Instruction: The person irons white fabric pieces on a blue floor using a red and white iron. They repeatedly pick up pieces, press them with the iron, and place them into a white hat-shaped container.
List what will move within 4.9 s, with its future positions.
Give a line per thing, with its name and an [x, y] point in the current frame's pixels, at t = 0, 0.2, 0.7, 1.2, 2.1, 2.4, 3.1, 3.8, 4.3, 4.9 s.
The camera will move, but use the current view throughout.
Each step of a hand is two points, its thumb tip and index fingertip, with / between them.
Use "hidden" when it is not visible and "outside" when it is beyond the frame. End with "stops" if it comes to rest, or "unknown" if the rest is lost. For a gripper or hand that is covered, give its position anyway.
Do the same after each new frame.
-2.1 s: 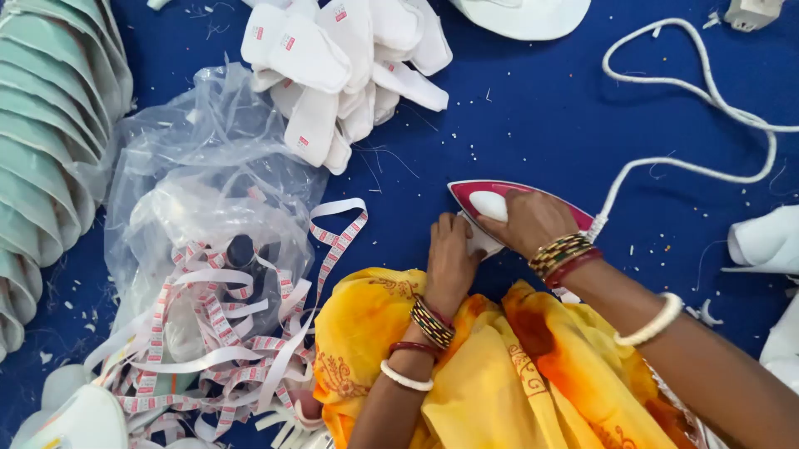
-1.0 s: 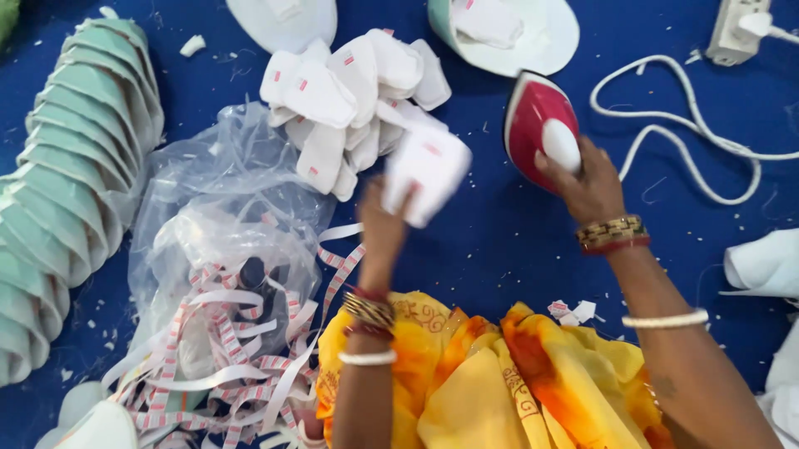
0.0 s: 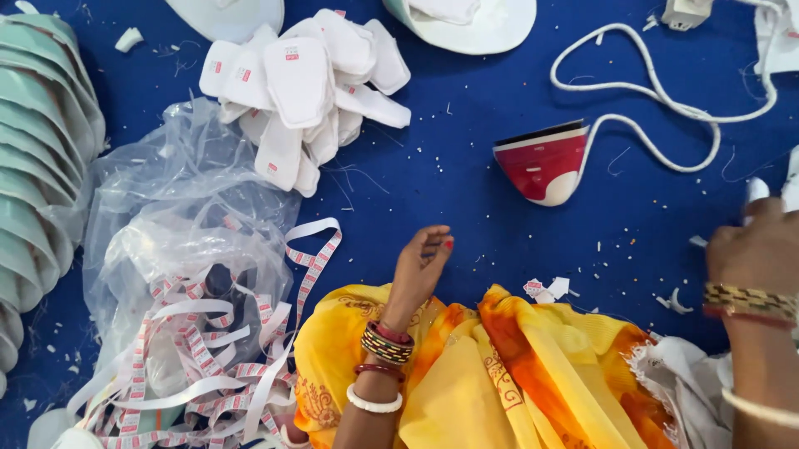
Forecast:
red and white iron: [544, 162] [544, 162] [544, 162] [544, 162] [544, 162] [544, 162] [486, 187] [466, 195] [462, 200] [469, 134]
white fabric piece: [758, 195] [593, 237] [442, 242] [444, 235] [444, 236] [444, 232] [448, 229] [448, 232] stops
small red and white label: hidden hidden [525, 286] [528, 282] [446, 215] [447, 217] [448, 223] hidden hidden [455, 218]
left hand: [448, 242]/[446, 229] [470, 262]/[469, 251] [430, 252]/[411, 228] [444, 263]/[428, 230] [446, 265]/[436, 225] [446, 264]/[439, 223] [446, 265]/[438, 220] [448, 263]/[429, 236] [451, 263]/[421, 240] [448, 250]/[417, 227]
right hand: [744, 240]/[756, 224] [620, 271]/[631, 247] [526, 290]/[535, 279] [524, 284]/[536, 283] [442, 216]/[441, 209] [446, 221]/[444, 208] [466, 183]/[507, 174] [429, 209]/[460, 194] [426, 209]/[458, 198] [448, 167]/[480, 146]

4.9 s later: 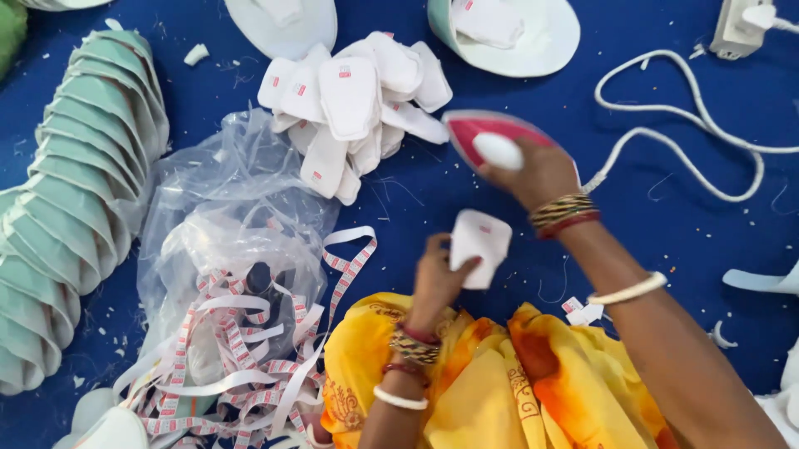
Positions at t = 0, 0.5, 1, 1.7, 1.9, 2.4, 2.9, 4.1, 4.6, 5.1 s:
red and white iron: [506, 147] [580, 146] [563, 153] stops
white fabric piece: [478, 247] [344, 76] stops
white fabric piece: hidden hidden hidden [694, 247] [544, 275] [451, 236] [476, 241] [494, 237] stops
small red and white label: [484, 229] [332, 56] stops
small red and white label: hidden hidden hidden hidden hidden [555, 295] [554, 302] [520, 267] [502, 227] [499, 226]
left hand: [479, 260]/[448, 236] [414, 186]/[388, 161] [434, 240]/[430, 225] [461, 249]/[462, 232] [492, 265]/[489, 242] [447, 245]/[414, 227] [468, 252]/[442, 224] [491, 268]/[495, 232] [492, 266]/[490, 238] [490, 265]/[495, 225]
right hand: [485, 179]/[518, 160] [590, 204]/[612, 162] outside [719, 253]/[715, 231] [583, 279]/[550, 259] [558, 293]/[568, 286] [552, 291]/[565, 292] [514, 247]/[517, 247] [506, 220]/[507, 217] [513, 221]/[519, 219]

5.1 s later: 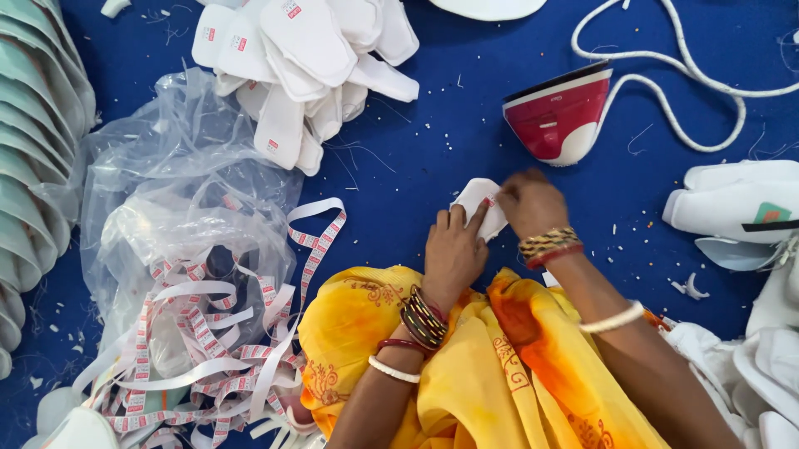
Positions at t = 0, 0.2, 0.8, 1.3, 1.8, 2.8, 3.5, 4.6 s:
red and white iron: [558, 115] [558, 115] [533, 186] [513, 169] [500, 183] [588, 115] [590, 137] [590, 137]
white fabric piece: [479, 208] [484, 210] [484, 212] [483, 214] [479, 222] [303, 7] [307, 21] [307, 21]
white fabric piece: [730, 213] [730, 213] [730, 213] [730, 213] [730, 213] [730, 213] [637, 245] [487, 205]
small red and white label: [488, 201] [492, 202] hidden hidden hidden outside outside hidden
left hand: [480, 242]/[485, 200] [480, 243]/[484, 203] [481, 241]/[486, 199] [481, 244]/[470, 242] [480, 244]/[458, 236] [300, 62]/[262, 60] [497, 241]/[500, 230] [487, 237]/[485, 216]
right hand: [503, 195]/[509, 192] [539, 175]/[584, 155] [493, 197]/[529, 186] [475, 184]/[506, 170] [464, 191]/[495, 175] [574, 156]/[592, 136] [663, 257]/[652, 239] [510, 201]/[515, 197]

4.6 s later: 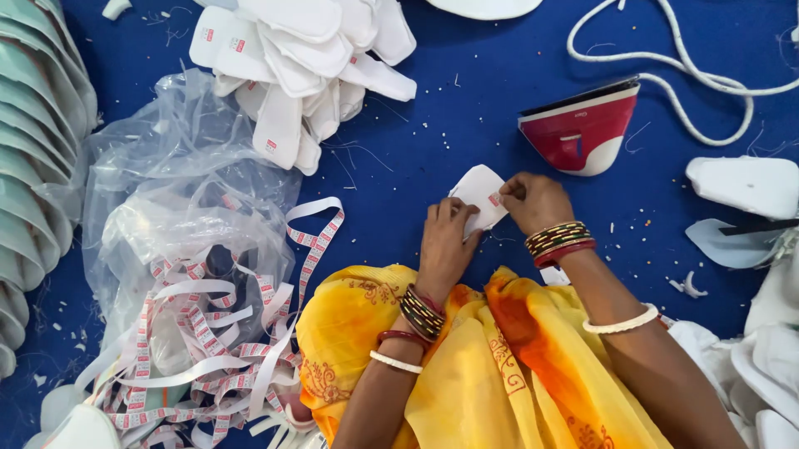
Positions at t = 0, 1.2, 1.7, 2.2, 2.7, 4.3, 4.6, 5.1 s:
red and white iron: [579, 128] [540, 157] [522, 175] [500, 189] [504, 203] [577, 123] stops
white fabric piece: [478, 200] [479, 201] [469, 206] [468, 217] [466, 223] [311, 37] stops
white fabric piece: [744, 186] [744, 186] [744, 186] [744, 186] [744, 186] hidden [478, 234] [473, 225]
small red and white label: [496, 198] [484, 192] hidden hidden hidden [296, 13] stops
left hand: [479, 232]/[477, 210] [473, 243]/[483, 195] [478, 268]/[486, 254] [463, 237]/[451, 228] [463, 237]/[441, 211] [481, 238]/[485, 227] [462, 226]/[468, 217] [468, 235]/[452, 206]
right hand: [502, 196]/[507, 191] [526, 153]/[565, 147] [487, 172]/[524, 161] [465, 188]/[502, 178] [476, 204]/[507, 186] unknown

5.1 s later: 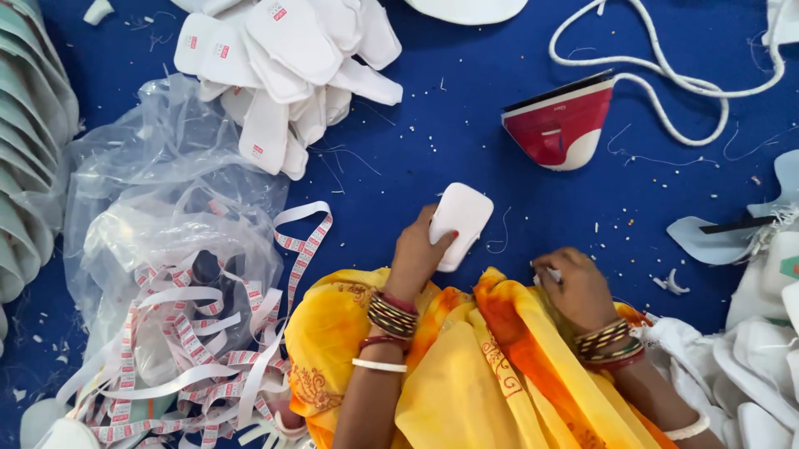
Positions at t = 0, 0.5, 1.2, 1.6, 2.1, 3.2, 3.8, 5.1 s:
red and white iron: [561, 122] [561, 122] [561, 122] [541, 106] [507, 189] [485, 207] [555, 103] [556, 140]
white fabric piece: [458, 224] [454, 209] [452, 201] [454, 204] [451, 204] [442, 229] [293, 42] [288, 39]
small red and white label: [553, 274] [466, 206] [460, 195] [462, 198] hidden hidden [278, 15] [273, 14]
left hand: [454, 234]/[438, 205] [457, 230]/[454, 215] [452, 231]/[460, 200] [454, 233]/[460, 201] [454, 232]/[460, 201] [455, 236]/[422, 216] [307, 107]/[288, 95] [453, 230]/[453, 215]
right hand: [537, 272]/[534, 264] [475, 203]/[472, 201] [500, 191]/[524, 177] [530, 136]/[545, 125] [466, 199]/[505, 190] [451, 213]/[487, 198] [543, 135]/[560, 119] [728, 275]/[736, 266]

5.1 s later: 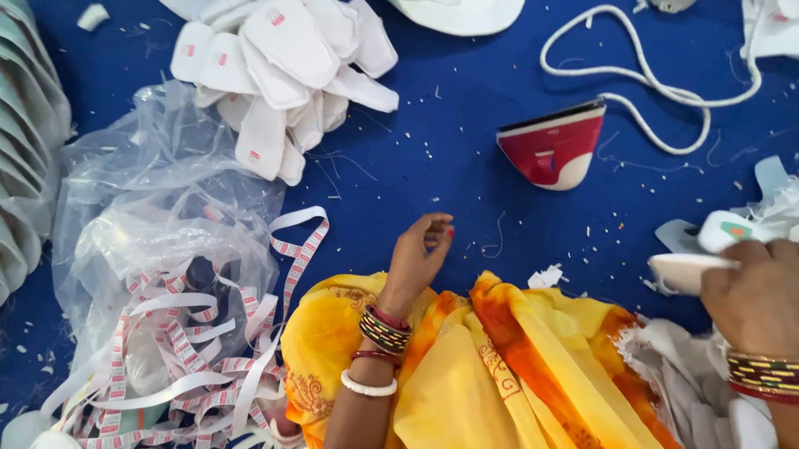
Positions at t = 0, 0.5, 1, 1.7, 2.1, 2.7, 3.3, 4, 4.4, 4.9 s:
red and white iron: [552, 146] [552, 146] [552, 146] [552, 146] [552, 146] [552, 146] [552, 146] [552, 146] [505, 168] [485, 183]
white fabric piece: [690, 271] [446, 224] [451, 210] stops
small red and white label: hidden hidden hidden [551, 258] [552, 262] [550, 264] [458, 205] [454, 202] [453, 204] [264, 21]
left hand: [449, 233]/[449, 218] [449, 233]/[432, 214] [457, 241]/[422, 189] [454, 236]/[421, 192] [456, 239]/[433, 200] [458, 238]/[447, 209] stops
right hand: [714, 275]/[722, 267] [529, 275]/[536, 265] [536, 279]/[555, 268] [547, 269]/[564, 260] [571, 262]/[564, 254] [564, 258]/[568, 256] [461, 202]/[467, 194] [526, 201]/[566, 189] [493, 149]/[520, 148] [453, 184]/[488, 169]

